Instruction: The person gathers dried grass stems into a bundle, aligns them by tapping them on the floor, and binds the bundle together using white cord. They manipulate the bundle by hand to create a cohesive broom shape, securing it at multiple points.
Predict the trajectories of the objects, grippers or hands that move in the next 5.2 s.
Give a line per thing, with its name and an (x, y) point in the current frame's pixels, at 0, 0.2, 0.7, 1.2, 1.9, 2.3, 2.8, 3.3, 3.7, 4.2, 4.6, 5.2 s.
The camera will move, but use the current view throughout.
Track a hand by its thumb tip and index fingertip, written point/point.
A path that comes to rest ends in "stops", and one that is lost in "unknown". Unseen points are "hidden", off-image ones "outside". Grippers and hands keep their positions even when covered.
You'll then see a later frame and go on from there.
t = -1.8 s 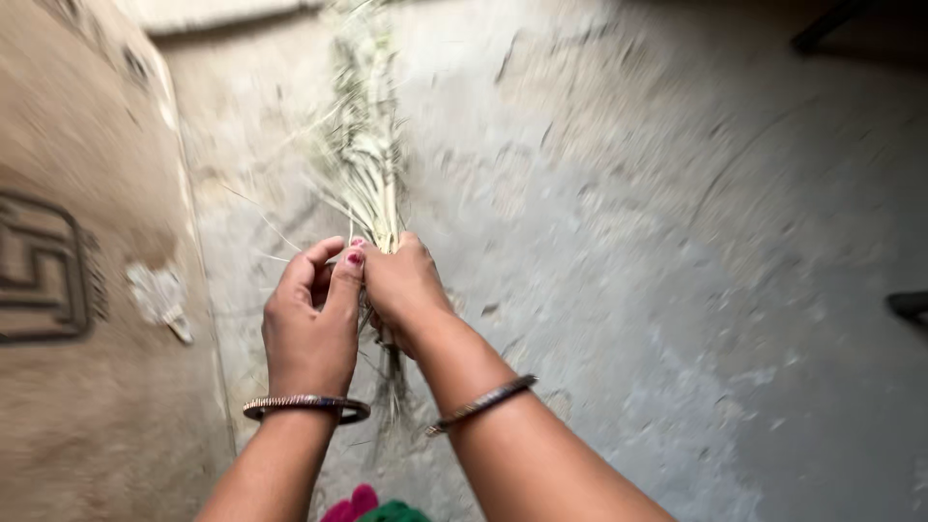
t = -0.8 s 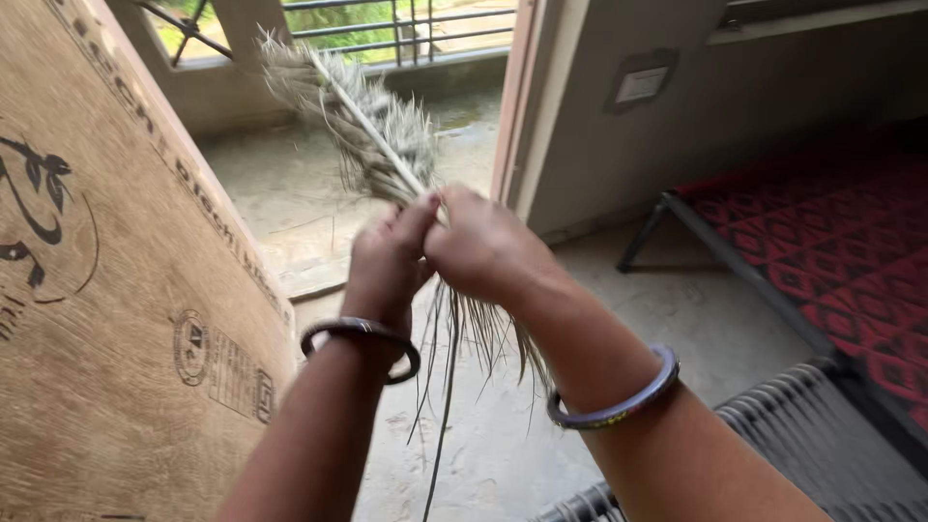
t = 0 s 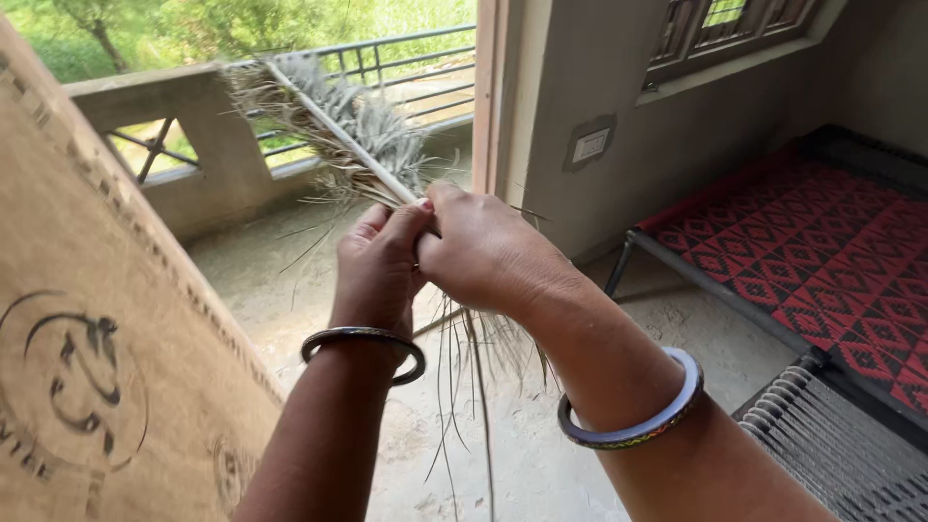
dried grass hand broom: (371, 162) (343, 104) (346, 70) (385, 78) (391, 112) (402, 127) (424, 118) (478, 165) (493, 223) (525, 259) (586, 284) (622, 306)
left hand: (421, 205)/(427, 208) (392, 155)/(397, 160) (393, 101)/(397, 104) (416, 88)/(417, 98) (422, 119)/(425, 125) (427, 130)/(431, 135) (456, 124)/(457, 129) (496, 156)/(498, 166) (516, 216)/(518, 225) (533, 266)/(533, 271) (562, 299)/(564, 302) (583, 312)/(585, 315)
right hand: (428, 233)/(439, 215) (394, 189)/(412, 169) (397, 121)/(407, 119) (425, 110)/(426, 93) (438, 135)/(433, 124) (443, 144)/(438, 135) (476, 138)/(464, 132) (509, 161)/(502, 160) (522, 223)/(521, 225) (536, 267)/(541, 272) (580, 300)/(580, 303) (594, 328)/(598, 332)

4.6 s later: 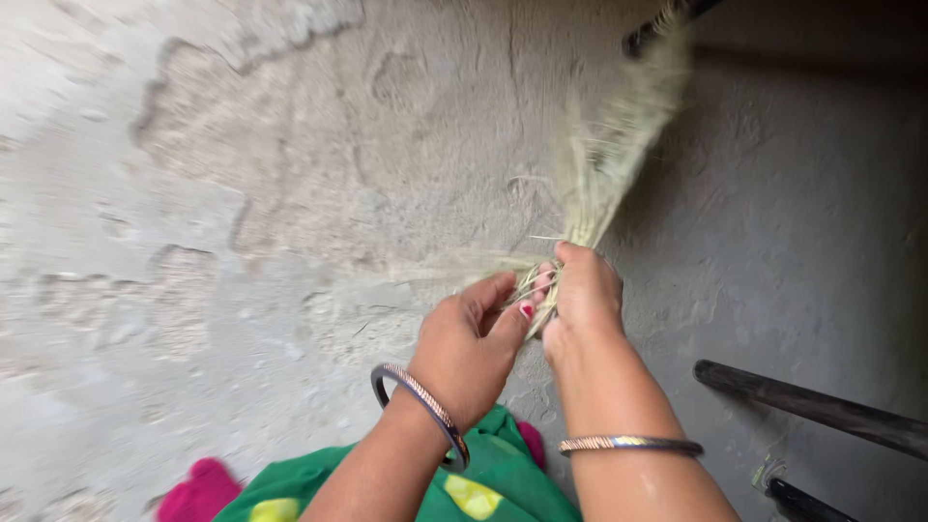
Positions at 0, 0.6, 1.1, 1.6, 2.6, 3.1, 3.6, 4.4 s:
dried grass hand broom: (602, 181) (639, 208) (776, 267) (502, 131) (493, 110) (210, 201) (175, 233) (356, 436)
left hand: (525, 311)/(517, 284) (548, 241)/(547, 242) (595, 226)/(591, 222) (440, 224)/(437, 222) (295, 275)/(308, 275) (148, 406)/(165, 390) (68, 510)/(84, 477) outside
right hand: (563, 241)/(558, 247) (553, 259)/(557, 264) (662, 233)/(657, 239) (492, 224)/(501, 224) (481, 172)/(489, 175) (231, 330)/(247, 328) (195, 362)/(213, 361) (242, 485)/(227, 494)

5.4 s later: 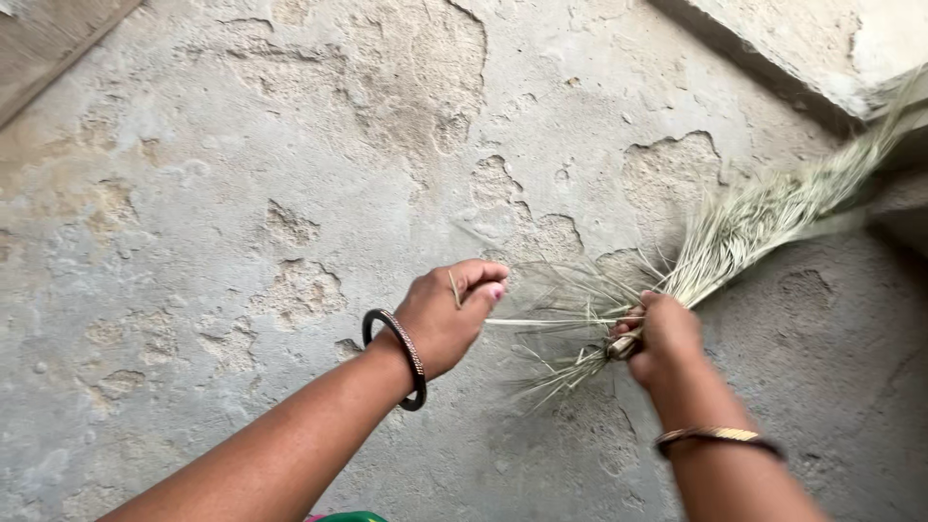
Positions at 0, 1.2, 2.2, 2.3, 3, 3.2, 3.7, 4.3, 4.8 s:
dried grass hand broom: (754, 229) (515, 327) (453, 75) (424, 81) (478, 94) (446, 113) (388, 105) (378, 113) (425, 109)
left hand: (495, 287)/(505, 276) (507, 269)/(508, 273) (418, 211)/(431, 207) (392, 196)/(402, 187) (401, 237)/(398, 222) (421, 243)/(384, 175) (409, 205)/(393, 165) (406, 223)/(397, 168) (422, 253)/(417, 173)
right hand: (647, 287)/(643, 296) (656, 348)/(648, 313) (537, 201)/(558, 219) (498, 212)/(521, 225) (524, 180)/(541, 194) (515, 196)/(539, 163) (480, 229)/(548, 132) (493, 245)/(549, 148) (502, 239)/(582, 149)

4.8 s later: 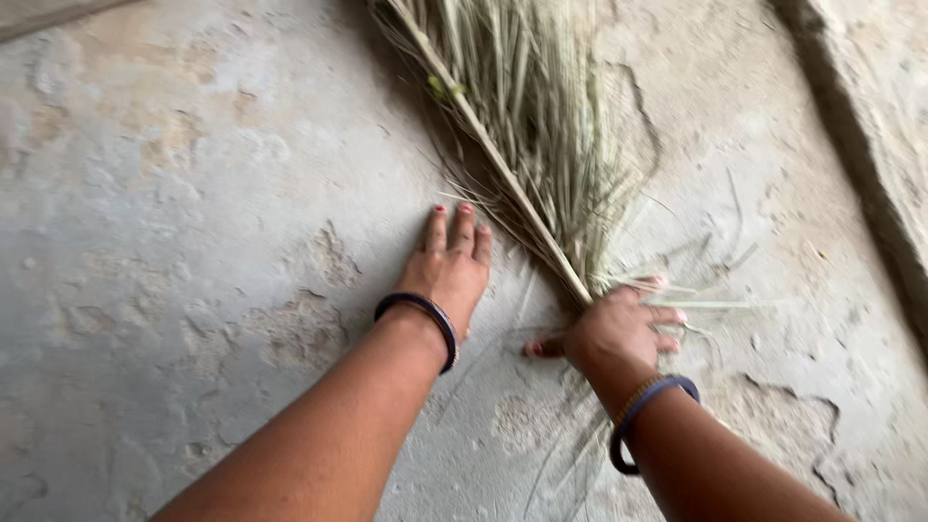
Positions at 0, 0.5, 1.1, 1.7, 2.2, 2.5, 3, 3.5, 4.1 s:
dried grass hand broom: (515, 160) (479, 168) (451, 152) (388, 83) (404, 60) (314, 47) outside outside outside
left hand: (439, 306)/(474, 222) (438, 300)/(466, 232) (416, 344)/(439, 226) (364, 302)/(382, 169) (366, 253)/(371, 144) (282, 85)/(288, 75) (316, 110)/(314, 63) (278, 134)/(277, 137) (367, 210)/(381, 168)
right hand: (532, 333)/(665, 278) (547, 348)/(646, 293) (516, 342)/(655, 273) (448, 304)/(607, 217) (533, 236)/(561, 251) (451, 216)/(474, 230) (527, 134)/(539, 174) (482, 68)/(495, 110) (493, 147)/(497, 193)

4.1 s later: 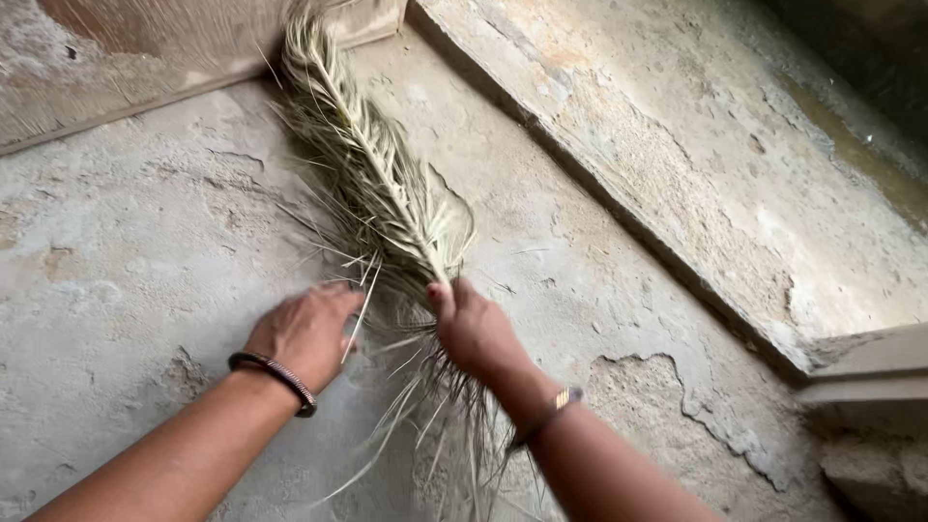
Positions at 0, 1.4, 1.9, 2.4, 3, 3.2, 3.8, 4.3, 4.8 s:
dried grass hand broom: (389, 188) (356, 113) (454, 114) (488, 148) (450, 149) (524, 153) (611, 223) (558, 267) (473, 122)
left hand: (336, 339)/(344, 304) (263, 201)/(274, 158) (340, 196)/(349, 165) (434, 255)/(423, 201) (414, 238)/(416, 245) (438, 265)/(425, 244) (764, 153)/(723, 109) (687, 172)/(667, 147) (676, 207)/(646, 168)
right hand: (435, 283)/(437, 311) (452, 202)/(476, 218) (511, 235)/(520, 258) (539, 249)/(541, 260) (502, 248)/(509, 271) (557, 258)/(566, 284) (616, 296)/(620, 313) (624, 342)/(623, 349) (558, 246)/(563, 240)

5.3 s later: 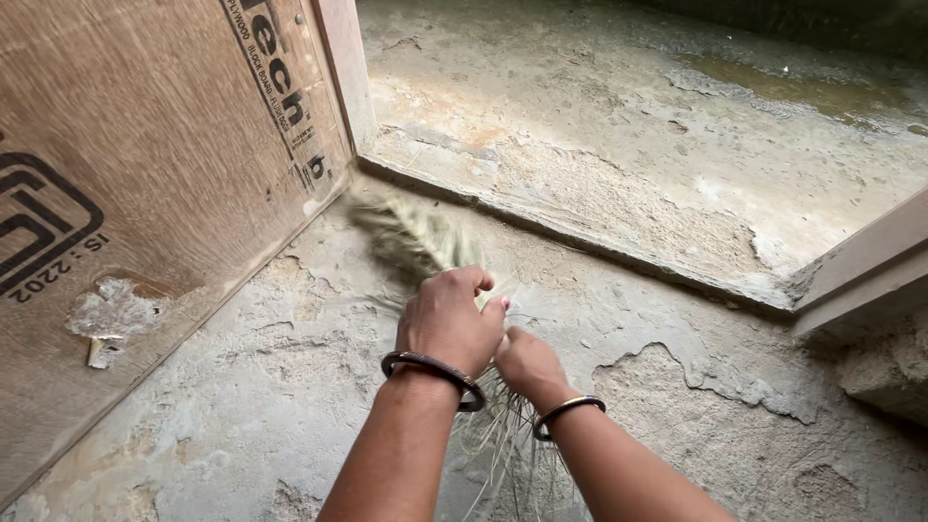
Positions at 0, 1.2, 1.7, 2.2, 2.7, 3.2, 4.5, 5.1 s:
dried grass hand broom: (431, 261) (602, 381) (617, 353) (554, 352) (537, 330) (450, 272) (565, 157) (554, 224)
left hand: (500, 302)/(484, 285) (499, 313)/(484, 295) (503, 341)/(486, 322) (507, 368)/(489, 342) (498, 365)/(482, 340) (496, 363)/(483, 350) (492, 346)/(484, 323) (491, 347)/(483, 325)
right hand: (498, 336)/(506, 338) (523, 404)/(504, 423) (534, 386)/(520, 404) (500, 398)/(490, 416) (476, 388)/(466, 408) (497, 353)/(515, 369) (601, 230)/(617, 238) (617, 272)/(630, 277)

